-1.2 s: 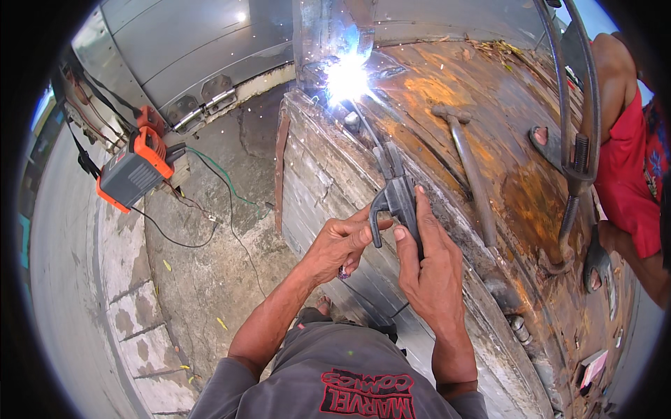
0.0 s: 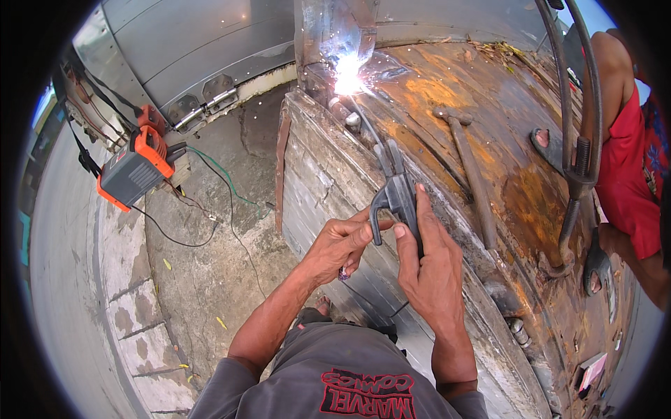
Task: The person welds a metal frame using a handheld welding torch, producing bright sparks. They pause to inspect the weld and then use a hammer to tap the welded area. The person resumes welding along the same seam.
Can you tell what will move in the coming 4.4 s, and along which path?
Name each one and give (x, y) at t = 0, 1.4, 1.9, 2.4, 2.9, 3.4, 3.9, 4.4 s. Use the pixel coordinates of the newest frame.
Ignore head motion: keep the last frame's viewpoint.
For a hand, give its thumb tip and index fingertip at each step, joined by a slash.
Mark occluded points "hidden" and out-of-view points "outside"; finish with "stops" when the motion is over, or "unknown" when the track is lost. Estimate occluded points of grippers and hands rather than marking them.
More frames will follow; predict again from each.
left hand: (367, 222)/(365, 256) (363, 221)/(372, 249) (364, 222)/(367, 255) (364, 219)/(365, 258) (364, 218)/(372, 253) (363, 218)/(367, 255) (363, 216)/(375, 248) (363, 216)/(384, 227)

